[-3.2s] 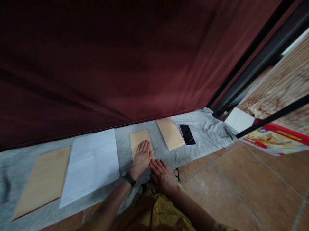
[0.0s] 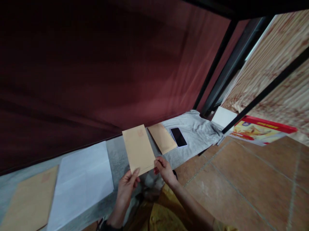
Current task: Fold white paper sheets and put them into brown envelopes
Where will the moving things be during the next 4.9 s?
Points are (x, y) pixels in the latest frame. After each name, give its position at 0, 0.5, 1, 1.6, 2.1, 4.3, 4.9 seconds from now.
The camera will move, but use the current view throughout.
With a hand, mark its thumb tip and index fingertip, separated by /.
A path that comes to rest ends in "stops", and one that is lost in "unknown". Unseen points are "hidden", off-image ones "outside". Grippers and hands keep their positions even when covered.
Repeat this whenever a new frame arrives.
brown envelope: (139, 150) (132, 157) (133, 156) (141, 151) (141, 156) (162, 137) (161, 137)
left hand: (139, 169)/(138, 176) (142, 174)/(141, 175) (148, 172)/(146, 174) (147, 173)/(146, 169) (144, 177)/(143, 172) (163, 150)/(157, 144) (164, 151)/(157, 145)
right hand: (154, 160)/(153, 163) (150, 166)/(151, 169) (148, 181)/(147, 166) (151, 167)/(150, 169) (156, 167)/(156, 169) (175, 144)/(173, 143) (175, 144)/(173, 143)

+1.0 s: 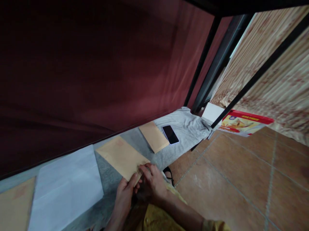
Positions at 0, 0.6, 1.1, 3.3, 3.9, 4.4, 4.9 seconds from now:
brown envelope: (123, 158) (130, 152) (132, 158) (154, 135) (154, 135) (154, 135) (153, 138)
left hand: (140, 173)/(138, 175) (139, 174)/(139, 170) (135, 179)/(135, 174) (156, 148)/(149, 143) (157, 149)/(150, 144) (156, 151)/(153, 145) (143, 166)/(144, 158)
right hand: (141, 182)/(139, 166) (143, 167)/(142, 169) (148, 167)/(149, 169) (168, 142)/(166, 141) stops

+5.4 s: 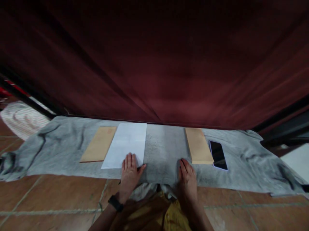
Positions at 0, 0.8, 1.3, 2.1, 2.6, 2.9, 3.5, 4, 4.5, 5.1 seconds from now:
white paper sheet: (127, 144) (145, 157) (160, 160) (157, 149) (164, 134) (163, 149) (163, 154) (164, 154) (164, 154) (165, 159)
left hand: (144, 164)/(135, 154) (155, 179)/(163, 169) (167, 176)/(167, 168) (151, 139)/(151, 136) (149, 132)/(148, 130) (145, 156)/(151, 153) (139, 168)/(153, 163) (171, 165)/(172, 154) (152, 184)/(160, 171) (140, 181)/(158, 175)
right hand: (182, 170)/(180, 161) (183, 168)/(180, 161) (179, 159)/(179, 153) (175, 143)/(175, 143) (187, 134)/(186, 133) (178, 164)/(176, 156) (179, 184)/(174, 171) (178, 183)/(174, 171) (178, 184)/(173, 173) (179, 192)/(172, 179)

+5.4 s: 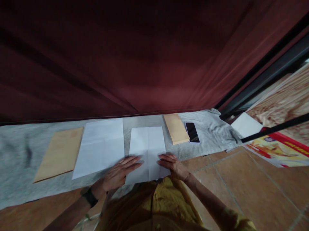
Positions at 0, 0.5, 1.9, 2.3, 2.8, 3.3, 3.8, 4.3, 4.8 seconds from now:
white paper sheet: (148, 151) (147, 145) (148, 139) stops
left hand: (123, 175)/(142, 166) (134, 159)/(133, 163) (134, 141)/(131, 143) (134, 140)/(132, 142) (134, 139)/(132, 142) (134, 139)/(130, 140) (149, 146)/(149, 138) (146, 148)/(148, 139) (142, 147)/(138, 138)
right hand: (165, 169)/(158, 164) (164, 154)/(162, 157) (163, 142)/(164, 145) (163, 142)/(165, 143) (163, 141)/(164, 142) (163, 140)/(165, 141) (163, 141)/(165, 141) (146, 144)/(146, 136) (153, 142)/(155, 134)

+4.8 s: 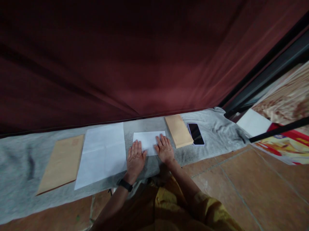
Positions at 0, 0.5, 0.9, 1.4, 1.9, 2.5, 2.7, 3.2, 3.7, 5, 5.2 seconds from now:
white paper sheet: (150, 143) (150, 143) (150, 144) (149, 143) (149, 144) (150, 142) (151, 136) (149, 147) (150, 148) (149, 145) (149, 144)
left hand: (144, 152)/(140, 142) (151, 143)/(147, 135) (143, 146)/(138, 137) (150, 155)/(150, 145) (152, 154)/(151, 144) (147, 155)/(147, 146) (140, 160)/(139, 150) (141, 162)/(138, 155) (141, 163)/(140, 159) (140, 160)/(140, 161) (139, 155)/(139, 158)
right hand: (155, 146)/(157, 137) (155, 146)/(157, 137) (155, 146)/(157, 137) (149, 144)/(149, 137) (154, 136)/(154, 131) (158, 134)/(157, 133) (162, 136)/(163, 138) (161, 151)/(160, 148) (163, 165)/(157, 157) (161, 155)/(159, 155) (160, 150)/(160, 154)

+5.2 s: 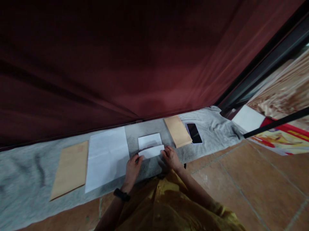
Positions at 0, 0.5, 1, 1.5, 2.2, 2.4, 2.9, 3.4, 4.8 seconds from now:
left hand: (142, 157)/(143, 159) (142, 153)/(141, 158) (142, 153)/(141, 159) (141, 149)/(140, 155) (141, 150)/(140, 154) (141, 149)/(140, 154) (141, 149)/(140, 154) (149, 149)/(146, 141) (152, 146)/(150, 138)
right hand: (162, 151)/(161, 154) (162, 148)/(162, 152) (161, 146)/(161, 148) (160, 143)/(162, 143) (159, 139)/(161, 141) (159, 139)/(162, 140) (151, 150)/(151, 141) (152, 150)/(152, 141) (157, 144)/(158, 136)

